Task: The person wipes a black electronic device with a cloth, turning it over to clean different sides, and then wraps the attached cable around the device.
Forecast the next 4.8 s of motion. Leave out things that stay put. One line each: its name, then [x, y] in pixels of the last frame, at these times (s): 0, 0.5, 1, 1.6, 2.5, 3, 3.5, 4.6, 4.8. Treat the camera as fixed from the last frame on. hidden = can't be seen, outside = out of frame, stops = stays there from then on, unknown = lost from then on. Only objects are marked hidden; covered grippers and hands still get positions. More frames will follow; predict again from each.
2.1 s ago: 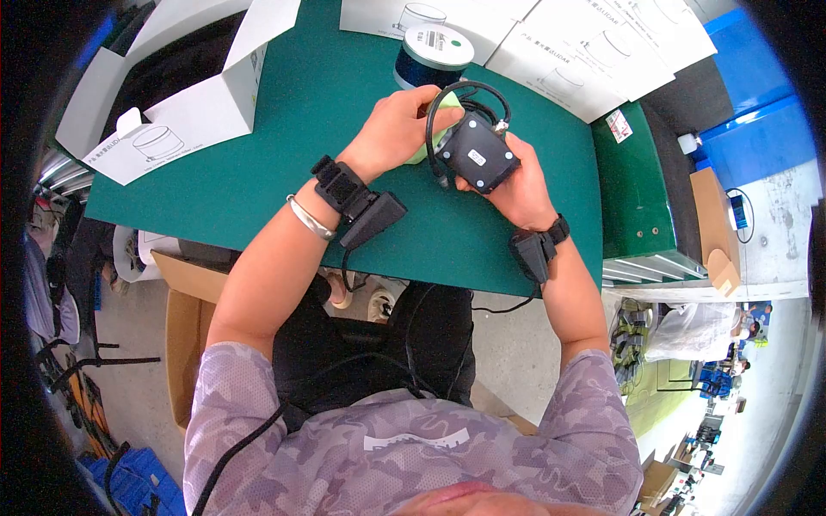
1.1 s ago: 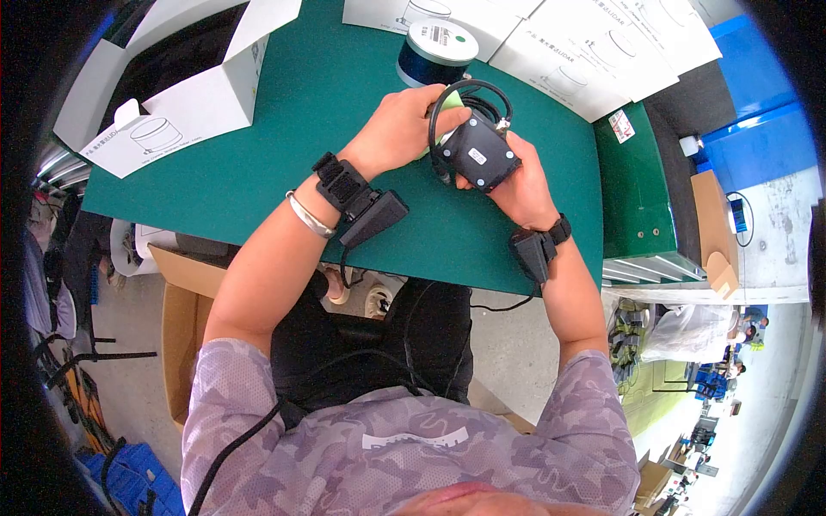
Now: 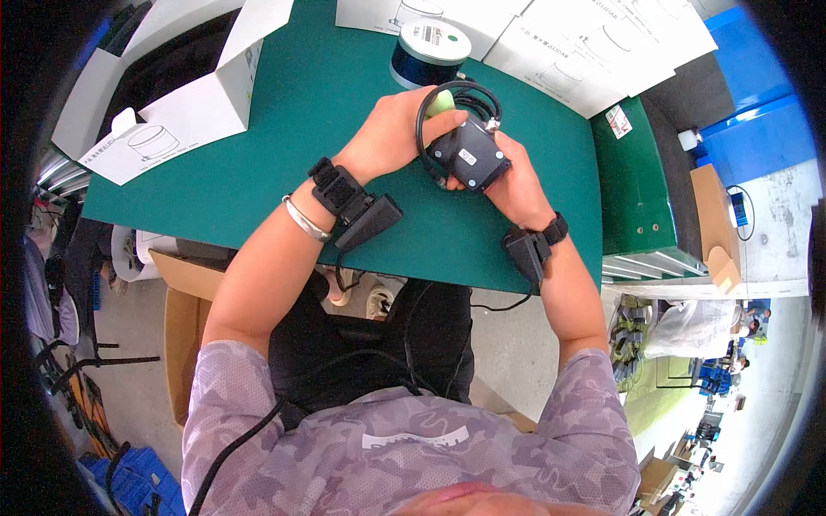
black electronic device with cable: [469, 155] [468, 155] [469, 155] [469, 156] [470, 155] [470, 155] [470, 155] [485, 151] [482, 150]
light green cloth: [439, 106] [439, 105] [439, 105] [439, 106] [439, 104] [439, 104] [440, 104] [428, 133] [430, 131]

